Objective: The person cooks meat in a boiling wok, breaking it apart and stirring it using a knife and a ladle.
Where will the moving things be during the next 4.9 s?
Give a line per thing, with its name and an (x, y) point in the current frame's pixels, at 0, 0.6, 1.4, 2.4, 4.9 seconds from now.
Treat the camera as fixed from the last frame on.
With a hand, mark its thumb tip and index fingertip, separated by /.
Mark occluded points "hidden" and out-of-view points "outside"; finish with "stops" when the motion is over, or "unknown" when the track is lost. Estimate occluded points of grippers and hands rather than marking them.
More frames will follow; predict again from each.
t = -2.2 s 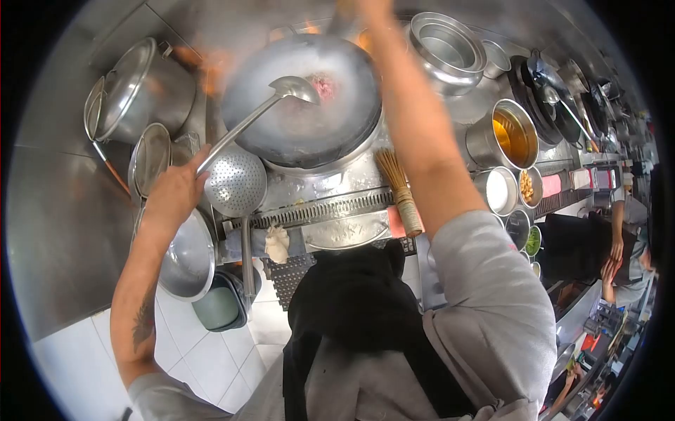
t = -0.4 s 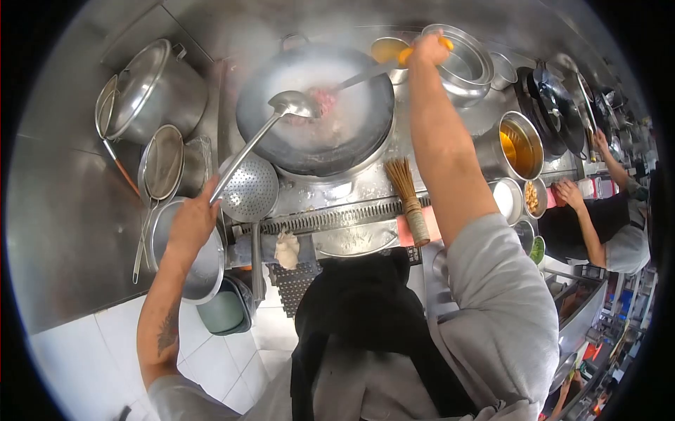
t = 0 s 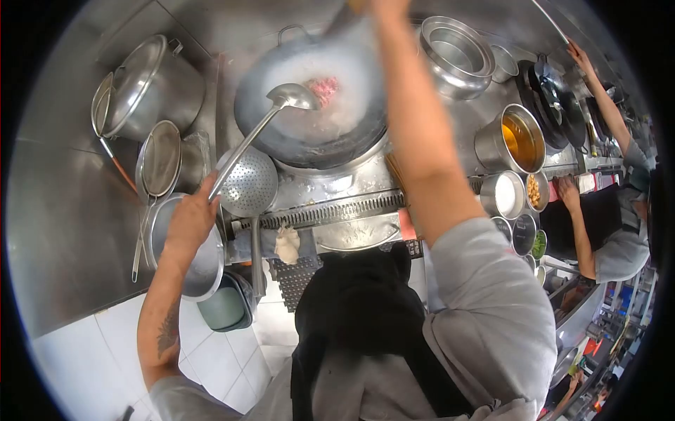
long steel ladle: (262, 123) (261, 125) (230, 144) (267, 141) (262, 144)
yellow-handled knife: (346, 16) (344, 56) hidden hidden hidden
left hand: (216, 200)/(213, 171) (213, 202)/(209, 179) (197, 218)/(192, 191) (226, 227)/(221, 201) (226, 234)/(220, 213)
right hand: outside outside/(353, 3) unknown

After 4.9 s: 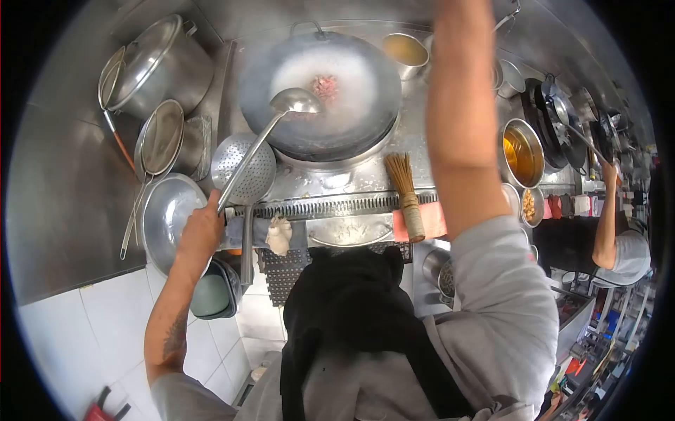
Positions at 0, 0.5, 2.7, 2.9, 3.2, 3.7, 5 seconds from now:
long steel ladle: (266, 131) (269, 130) (263, 128) (264, 129) (264, 130) (253, 145) (212, 142)
yellow-handled knife: hidden (379, 52) (367, 45) (364, 39) (359, 31) (469, 95) (398, 201)
right hand: outside (435, 1)/(422, 8) outside/(393, 4) unknown

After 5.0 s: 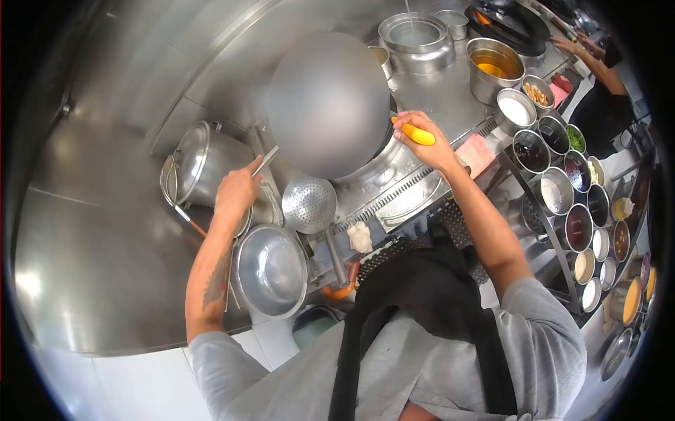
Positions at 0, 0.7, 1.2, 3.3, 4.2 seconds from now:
long steel ladle: (269, 158) (325, 137) (300, 131) (299, 154) (300, 150)
yellow-handled knife: (399, 123) (410, 86) (339, 120) hidden (303, 46)
clump of pink meat: hidden (363, 81) (322, 115) (322, 107) (322, 107)
left hand: (259, 177)/(258, 156) (296, 184)/(289, 169) (290, 154)/(284, 146) (290, 211)/(281, 194) (291, 208)/(283, 193)
right hand: (397, 134)/(399, 126) (412, 91)/(413, 88) (334, 125)/(333, 122) (265, 3)/(276, 13) (289, 24)/(300, 28)

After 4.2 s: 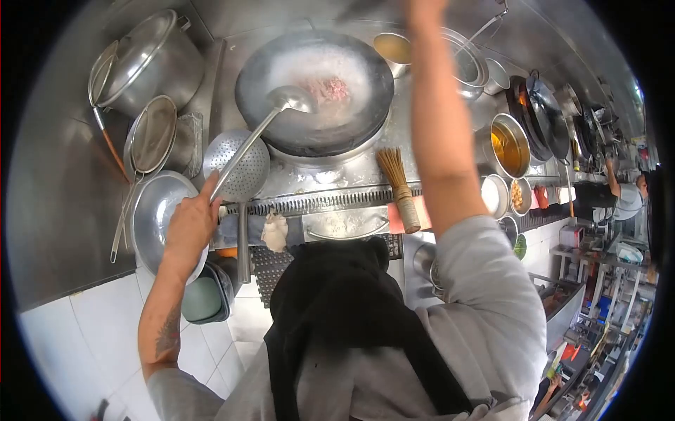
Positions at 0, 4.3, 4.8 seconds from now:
long steel ladle: (262, 126) (273, 102) (266, 100)
yellow-handled knife: (369, 7) (349, 5) (360, 49)
left hand: (219, 200)/(215, 173) (233, 167)/(229, 143) (228, 167)/(224, 143)
right hand: outside outside outside/(388, 3)

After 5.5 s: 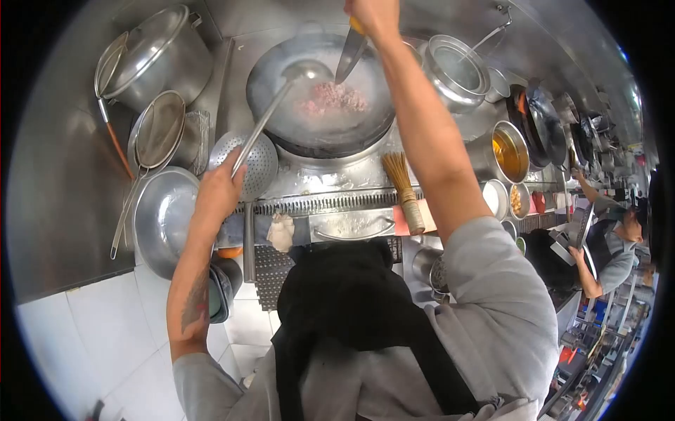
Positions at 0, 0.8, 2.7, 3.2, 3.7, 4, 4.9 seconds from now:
long steel ladle: (274, 104) hidden (272, 108) (268, 112) (273, 116) (276, 120) (281, 129)
yellow-handled knife: (353, 46) hidden (358, 66) (353, 83) (355, 81) (388, 85) (395, 95)
clump of pink meat: (334, 99) (334, 99) (329, 108) (317, 112) (326, 113) (330, 109) (333, 115)

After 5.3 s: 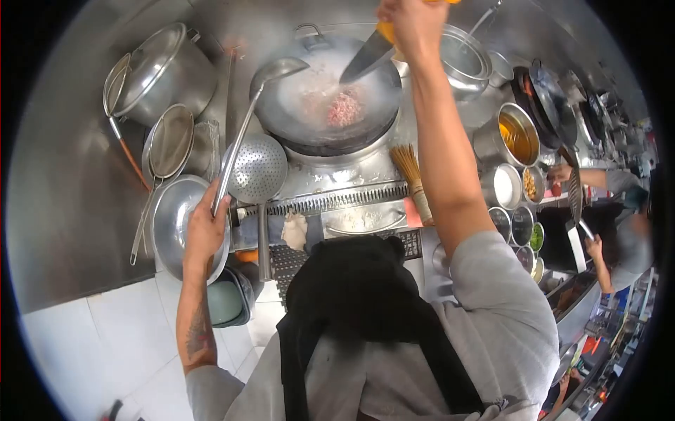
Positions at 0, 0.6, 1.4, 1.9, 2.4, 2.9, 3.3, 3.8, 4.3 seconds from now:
long steel ladle: (249, 116) (274, 114) (299, 109) (267, 128) (261, 133) (255, 133) (248, 146) (248, 141) (288, 132)
yellow-handled knife: (376, 48) (356, 44) (374, 76) (347, 39) (339, 56) (337, 49) (330, 50) (323, 41) (349, 92)
left hand: (229, 200)/(221, 179) (258, 178)/(253, 161) (285, 177)/(277, 165) (268, 201)/(262, 193) (267, 212)/(259, 203) (262, 224)/(257, 214) (256, 233)/(251, 226) (256, 223)/(253, 214) (275, 189)/(272, 181)
right hand: outside outside (400, 20)/(398, 36) outside/(361, 10) outside/(345, 10) outside/(337, 8) outside/(336, 8) outside (381, 48)/(373, 67)

